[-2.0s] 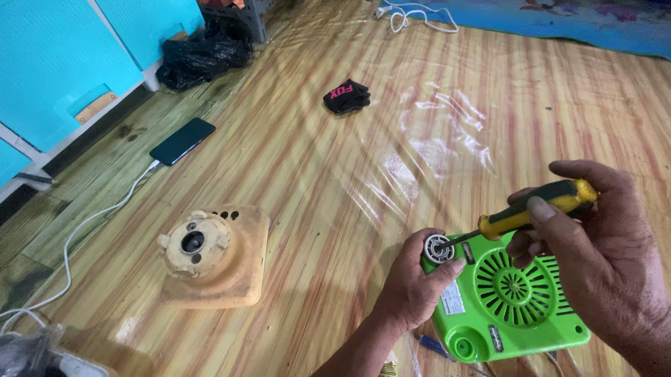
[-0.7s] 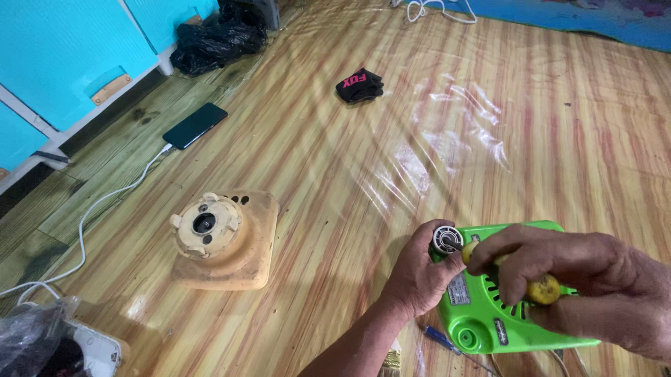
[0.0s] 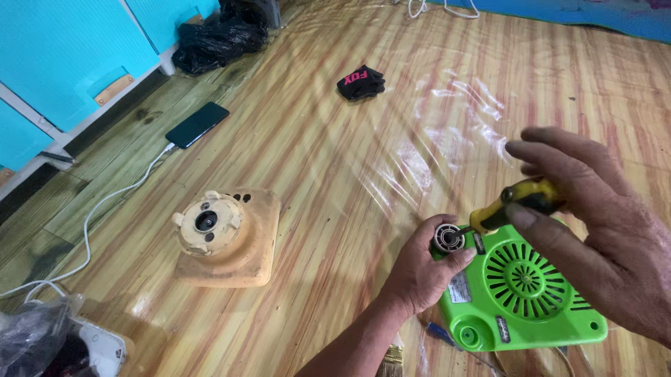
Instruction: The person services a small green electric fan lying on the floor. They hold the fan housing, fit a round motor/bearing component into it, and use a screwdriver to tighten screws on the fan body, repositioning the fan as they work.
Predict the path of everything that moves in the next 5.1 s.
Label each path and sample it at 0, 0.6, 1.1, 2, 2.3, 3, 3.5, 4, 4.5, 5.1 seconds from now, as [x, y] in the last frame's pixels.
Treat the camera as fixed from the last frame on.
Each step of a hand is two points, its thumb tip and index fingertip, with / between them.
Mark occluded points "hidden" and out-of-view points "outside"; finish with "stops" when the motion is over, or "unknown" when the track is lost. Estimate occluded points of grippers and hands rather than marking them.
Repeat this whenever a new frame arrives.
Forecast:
green plastic fan housing: [520, 287] [524, 281] [518, 286] [519, 296] [523, 291] [517, 296] [527, 298] [536, 299] stops
yellow and dark green screwdriver: [505, 207] [514, 204] [503, 213] [497, 223] [496, 223] [505, 237] [513, 237] [527, 238] stops
round white and black bearing-like part: [449, 238] [453, 234] [450, 235] [450, 245] [451, 245] [453, 244] [454, 244] [462, 244] stops
left hand: [473, 254]/[457, 223] [477, 250]/[462, 223] [476, 252]/[458, 223] [477, 263]/[463, 234] [477, 263]/[460, 232] [479, 262]/[461, 232] [479, 264]/[463, 237] [490, 265]/[472, 237] [491, 261]/[469, 231] [492, 262]/[470, 229]
right hand: [519, 211]/[518, 152] [519, 208]/[535, 149] [509, 227]/[529, 143] [508, 227]/[513, 181] [509, 221]/[510, 177] [503, 250]/[491, 208] [518, 258]/[505, 205] [542, 259]/[542, 224] [532, 247]/[537, 209] [532, 248]/[535, 214]

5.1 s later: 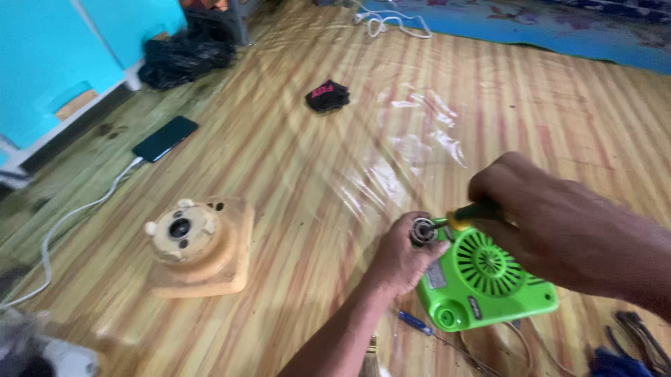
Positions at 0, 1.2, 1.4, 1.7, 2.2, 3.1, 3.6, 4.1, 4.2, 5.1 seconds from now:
green plastic fan housing: [486, 272] [480, 277] [480, 277] [480, 279] [478, 279] [483, 271] [484, 272] [471, 284] stops
yellow and dark green screwdriver: [470, 215] [469, 222] [476, 220] [481, 223] [469, 221] [454, 202] [455, 198] [456, 207] stops
right hand: [472, 223]/[475, 197] [470, 229]/[476, 201] [471, 227]/[479, 189] [481, 229]/[485, 195] [484, 241]/[493, 216] [455, 208]/[446, 158] [448, 222]/[450, 171] [445, 220]/[434, 161] [442, 218]/[434, 164] [450, 229]/[444, 174]

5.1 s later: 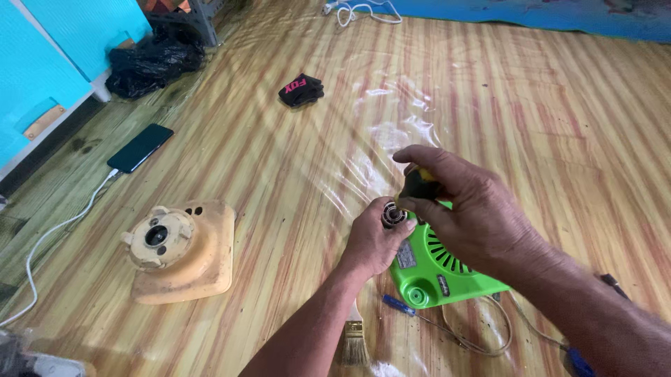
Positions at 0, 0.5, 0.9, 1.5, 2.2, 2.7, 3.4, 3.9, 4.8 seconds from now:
green plastic fan housing: [440, 260] [453, 247] [448, 242] [444, 233] [452, 230] [453, 231] [459, 237] [455, 230] [431, 230]
yellow and dark green screwdriver: [416, 187] [446, 176] [454, 221] [446, 223] [444, 218] [443, 220] [461, 216] [449, 223] [445, 195]
round white and black bearing-like part: [394, 214] [396, 213] [394, 208] [392, 204] [395, 206] [395, 206] [395, 206] [392, 213] [386, 226]
left hand: [413, 223]/[403, 207] [413, 222]/[403, 196] [414, 219]/[394, 191] [429, 235]/[408, 186] [444, 257]/[449, 220] [447, 251]/[449, 219] [441, 260]/[433, 242] [445, 245]/[437, 204] [428, 272]/[399, 231]
right hand: [409, 208]/[399, 157] [435, 190]/[443, 162] [463, 229]/[474, 209] [446, 245]/[457, 209] [457, 254]/[460, 219] [460, 255]/[461, 220] [454, 258]/[459, 226] [455, 251]/[462, 228] [431, 212]/[443, 196]

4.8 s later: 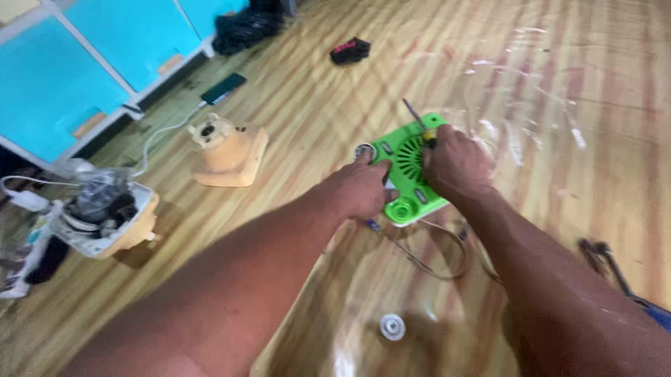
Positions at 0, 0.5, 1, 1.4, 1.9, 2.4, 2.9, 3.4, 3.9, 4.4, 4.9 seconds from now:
green plastic fan housing: [411, 168] [399, 165] [389, 195] [403, 193] [403, 193] [403, 193] [400, 195] [405, 197] [400, 191] [397, 180] [415, 162]
yellow and dark green screwdriver: [429, 136] [414, 147] [399, 180] [403, 223] [396, 269] [399, 281] stops
round white and black bearing-like part: [365, 153] [356, 156] [346, 187] [344, 199] [344, 199] [344, 199] [344, 199] [341, 196] [338, 192] [342, 155] [362, 127]
round white and black bearing-like part: [392, 327] [392, 327] [392, 327] [399, 325] [374, 259] [384, 237] [403, 236] [402, 220] [379, 181] [382, 129] [411, 121]
left hand: [394, 200]/[382, 165] [401, 232]/[394, 207] [405, 261]/[396, 229] [410, 344]/[417, 315] [390, 251]/[391, 249] [396, 224]/[398, 233] [395, 240]/[380, 209] [382, 233]/[373, 224] [397, 211]/[369, 205] [376, 188]/[351, 166] [385, 171]/[395, 189]
right hand: [418, 154]/[436, 142] [404, 149]/[423, 134] [396, 179]/[405, 157] [406, 227]/[419, 216] [403, 265]/[408, 241] [390, 229]/[389, 213] [409, 230]/[405, 211] [427, 212]/[414, 206] [402, 197]/[411, 184] [407, 145]/[413, 134] [432, 141]/[442, 128]

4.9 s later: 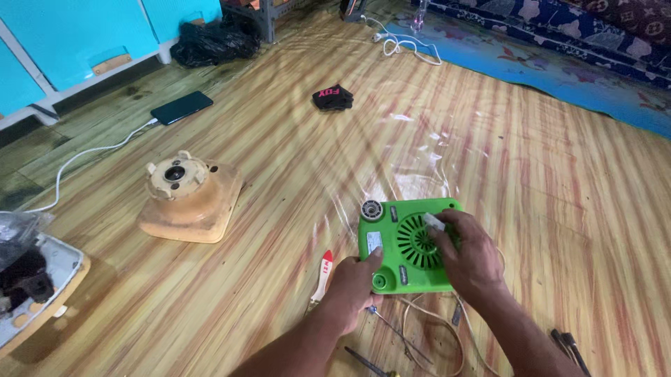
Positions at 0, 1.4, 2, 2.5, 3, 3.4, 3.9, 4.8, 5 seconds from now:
green plastic fan housing: [412, 246] [432, 230] [434, 229] stops
round white and black bearing-like part: [371, 210] [397, 189] stops
round white and black bearing-like part: [433, 223] [394, 252] [399, 251] [404, 253] [396, 248] [396, 246] [413, 227] [409, 230] [410, 234]
left hand: [380, 250]/[382, 265] [389, 229]/[393, 243] [393, 226]/[395, 240] [400, 227]/[398, 237] [409, 264]/[387, 209] [399, 262]/[381, 218] [396, 239]/[410, 238] [406, 222]/[416, 235] [408, 225]/[418, 239]
right hand: [433, 231]/[441, 218] [398, 269]/[398, 248] [403, 268]/[407, 243] [409, 254]/[412, 255] [403, 252]/[396, 239] [399, 258]/[399, 240] [411, 238]/[420, 219] [406, 241]/[409, 229] [412, 244]/[411, 232]

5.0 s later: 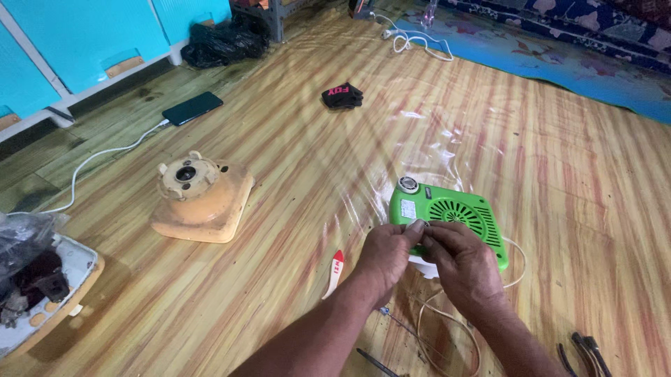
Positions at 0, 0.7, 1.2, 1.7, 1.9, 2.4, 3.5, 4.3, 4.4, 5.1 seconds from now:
green plastic fan housing: [449, 223] [452, 231] [453, 233] [447, 229] [448, 229] [449, 229] [447, 228] [454, 237] [456, 236] [462, 238]
round white and black bearing-like part: [424, 234] hidden hidden [415, 248] [418, 247] [422, 247] [419, 247] [416, 253] [419, 252] [425, 259]
left hand: [421, 224]/[432, 239] [422, 227]/[429, 247] [427, 230]/[430, 247] [411, 228]/[415, 253] [413, 226]/[424, 252] [420, 232]/[421, 246] [398, 223]/[410, 238] [403, 230]/[409, 232] [405, 231]/[410, 231] [422, 241]/[406, 223]
right hand: [426, 244]/[425, 232] [424, 250]/[427, 249] [423, 247]/[430, 246] [425, 253]/[416, 244] [425, 253]/[414, 243] [427, 252]/[418, 243] [419, 263]/[420, 236] [422, 269]/[416, 239] [425, 268]/[419, 239] [426, 279]/[428, 258]

